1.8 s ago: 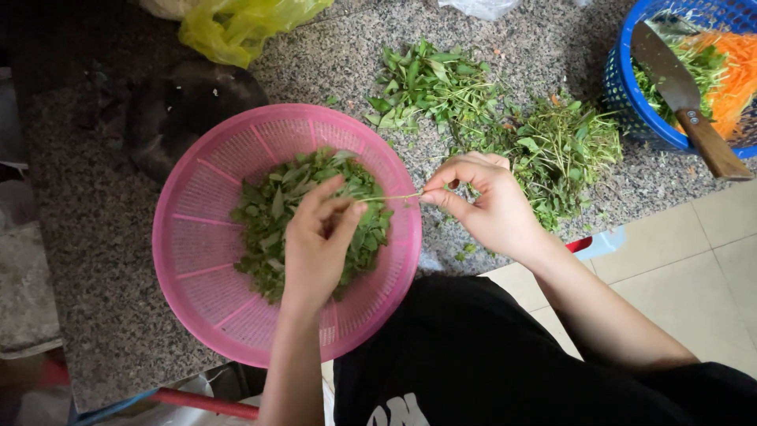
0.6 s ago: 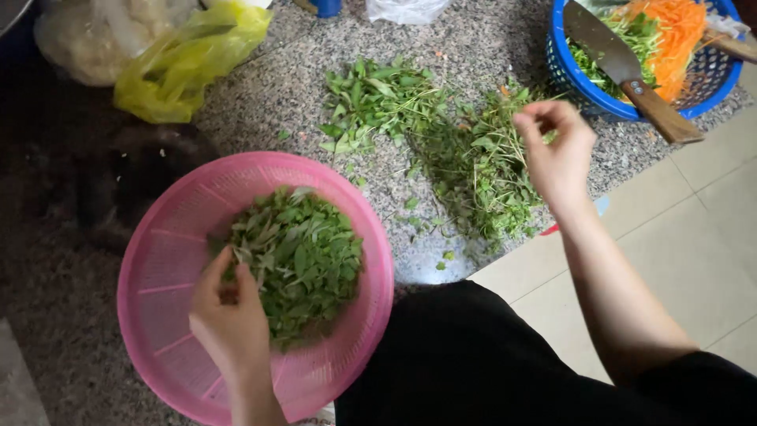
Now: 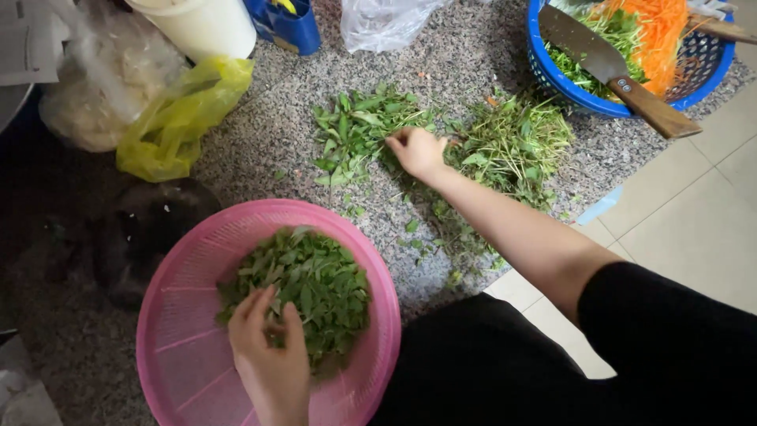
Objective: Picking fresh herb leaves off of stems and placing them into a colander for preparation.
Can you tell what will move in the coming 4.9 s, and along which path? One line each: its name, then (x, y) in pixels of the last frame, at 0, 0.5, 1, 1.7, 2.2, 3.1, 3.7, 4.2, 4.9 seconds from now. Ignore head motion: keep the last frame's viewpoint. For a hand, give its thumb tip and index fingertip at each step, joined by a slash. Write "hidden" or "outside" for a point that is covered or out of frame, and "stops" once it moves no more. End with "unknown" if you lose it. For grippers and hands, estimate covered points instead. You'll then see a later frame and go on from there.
short herb sprig: hidden (371, 177) (342, 247) (369, 256) (333, 282) hidden hidden hidden hidden
long leafy herb sprig: hidden hidden hidden hidden hidden hidden (381, 127) (336, 168) (288, 252)
left hand: (291, 312)/(272, 292) (315, 291)/(310, 278) (346, 269)/(344, 264) (363, 288)/(364, 279) (296, 284)/(296, 277) (281, 314)/(268, 300) (306, 302)/(299, 289) (330, 296)/(326, 283) (308, 278)/(312, 283)
right hand: (389, 139)/(393, 145) (384, 173)/(384, 179) (353, 276)/(354, 271) (369, 227)/(363, 231) (345, 276)/(343, 274) (393, 139)/(394, 136) (419, 132)/(422, 136) (395, 191)/(400, 187) (343, 286)/(347, 282)

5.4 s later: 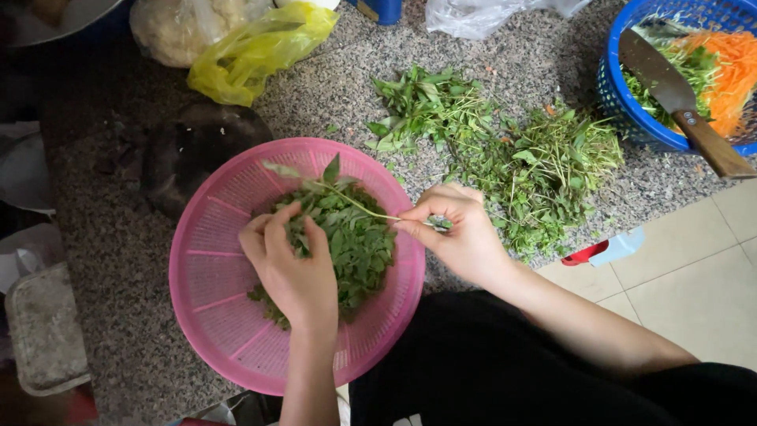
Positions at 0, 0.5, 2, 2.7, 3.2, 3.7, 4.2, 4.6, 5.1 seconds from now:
long leafy herb sprig: (341, 194) (358, 221) (367, 216) (383, 223) (372, 219) (374, 223) (379, 221) (371, 224) hidden
left hand: (307, 224)/(304, 211) (329, 214)/(329, 219) (349, 216)/(352, 219) (376, 226)/(385, 218) (356, 219)/(360, 219) (339, 221)/(342, 210) (362, 226)/(366, 222) (353, 230)/(357, 220) (305, 246)/(286, 226)
right hand: (396, 228)/(400, 223) (403, 227)/(408, 226) (399, 225)/(401, 208) (400, 227)/(401, 226) (397, 228)/(397, 228) (403, 223)/(404, 225) (406, 221)/(407, 222) (392, 232)/(393, 230) (510, 134)/(519, 122)

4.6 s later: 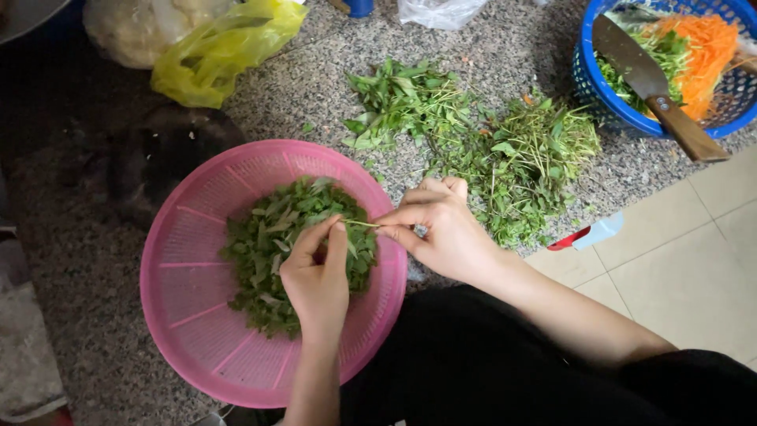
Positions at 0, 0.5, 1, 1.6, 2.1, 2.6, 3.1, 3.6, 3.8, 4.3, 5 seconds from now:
pink plastic colander: (273, 273) (273, 273) (273, 273) (275, 257) (285, 267) stops
branched herb sprig: hidden hidden hidden (450, 112) (417, 194) (375, 182) (363, 181) (359, 203) (364, 196) (356, 222) (372, 236)
left hand: (340, 231)/(344, 220) (291, 247)/(271, 228) (349, 265)/(334, 249) (404, 268)/(384, 236) (384, 243)/(386, 228) (343, 224)/(343, 219) (317, 225)/(323, 211) (363, 224)/(356, 233) (343, 227)/(345, 233) (324, 223)/(322, 223) (343, 249)/(362, 243)
right hand: (380, 231)/(381, 229) (497, 128)/(505, 116) (447, 112)/(454, 95) (480, 117)/(476, 121) (437, 225)/(429, 224) (410, 208)/(405, 212) (404, 209)/(399, 209) (396, 231)/(394, 227) (397, 232)/(395, 228) (399, 248)/(398, 240) (388, 247)/(389, 242)

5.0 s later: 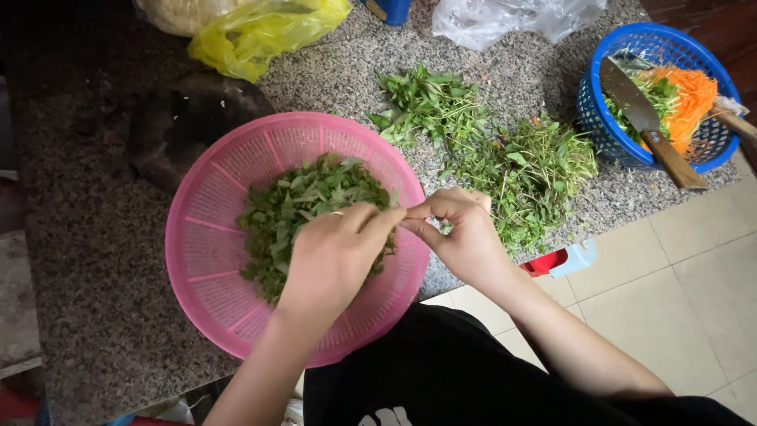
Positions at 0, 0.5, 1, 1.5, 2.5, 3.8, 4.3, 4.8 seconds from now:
branched herb sprig: (395, 208) (396, 211) (380, 212) (392, 204) (423, 208) hidden hidden hidden
forked leafy herb sprig: hidden hidden hidden hidden hidden (431, 110) (442, 124) (408, 159)
left hand: (372, 211)/(391, 208) (375, 212)/(380, 220) (328, 205)/(331, 207) (355, 207)/(348, 173) (331, 196)/(332, 188) (326, 240)/(320, 226) (402, 209)/(401, 200) (398, 161)/(404, 162)
right hand: (404, 225)/(406, 220) (404, 225)/(406, 223) (407, 224)/(407, 224) (427, 223)/(424, 215) (435, 221)/(434, 215) (459, 119)/(462, 125) (491, 158)/(480, 161) (452, 199)/(448, 199)

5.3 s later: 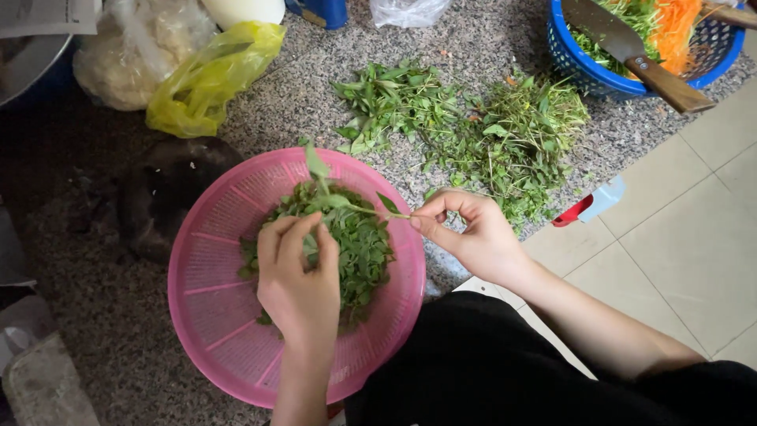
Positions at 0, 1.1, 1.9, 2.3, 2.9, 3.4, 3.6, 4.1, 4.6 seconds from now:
forked leafy herb sprig: (349, 204) (366, 234) (358, 222) (352, 226) (357, 228) (370, 210) (369, 213) (363, 229) (369, 230)
left hand: (316, 227)/(321, 219) (364, 245)/(370, 231) (291, 260)/(293, 249) (321, 236)/(325, 234) (319, 238)/(326, 233) (272, 252)/(277, 240) (268, 251)/(267, 228) (319, 239)/(321, 223) (293, 234)/(302, 228)
right hand: (413, 227)/(413, 225) (395, 243)/(399, 240) (407, 230)/(409, 231) (409, 235)/(409, 231) (409, 236)/(410, 232) (423, 220)/(423, 216) (420, 221)/(421, 215) (415, 229)/(414, 223) (407, 233)/(409, 230)

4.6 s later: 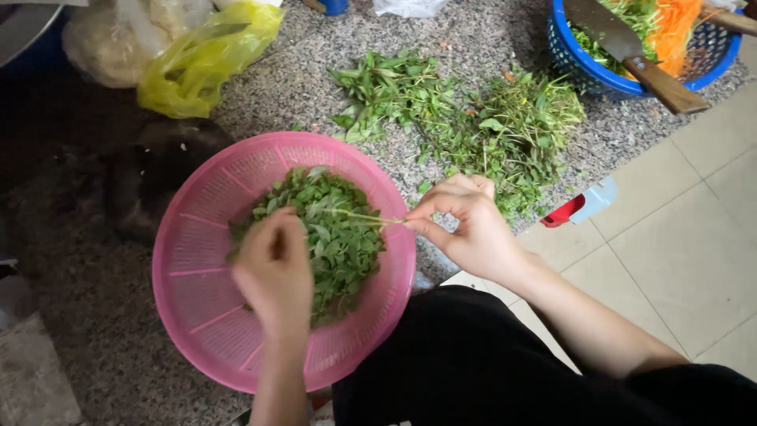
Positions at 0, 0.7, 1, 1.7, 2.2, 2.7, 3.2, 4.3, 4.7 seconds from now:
large leafy herb sprig: hidden hidden hidden (380, 100) (379, 121) (404, 118) (423, 90) (399, 124) (373, 134)
left hand: (291, 221)/(300, 216) (280, 239)/(274, 227) (282, 256)/(277, 245) (310, 250)/(303, 237) (325, 254)/(318, 235) (341, 254)/(334, 236) (386, 220)/(384, 205) (404, 146)/(406, 148) (351, 164)/(354, 162)
right hand: (407, 223)/(409, 220) (443, 118)/(445, 123) (409, 107)/(409, 108) (414, 106)/(422, 124) (419, 142)/(415, 145) (427, 136)/(418, 137) (445, 147)/(434, 144) (428, 177)/(428, 166) (422, 186)/(422, 173)

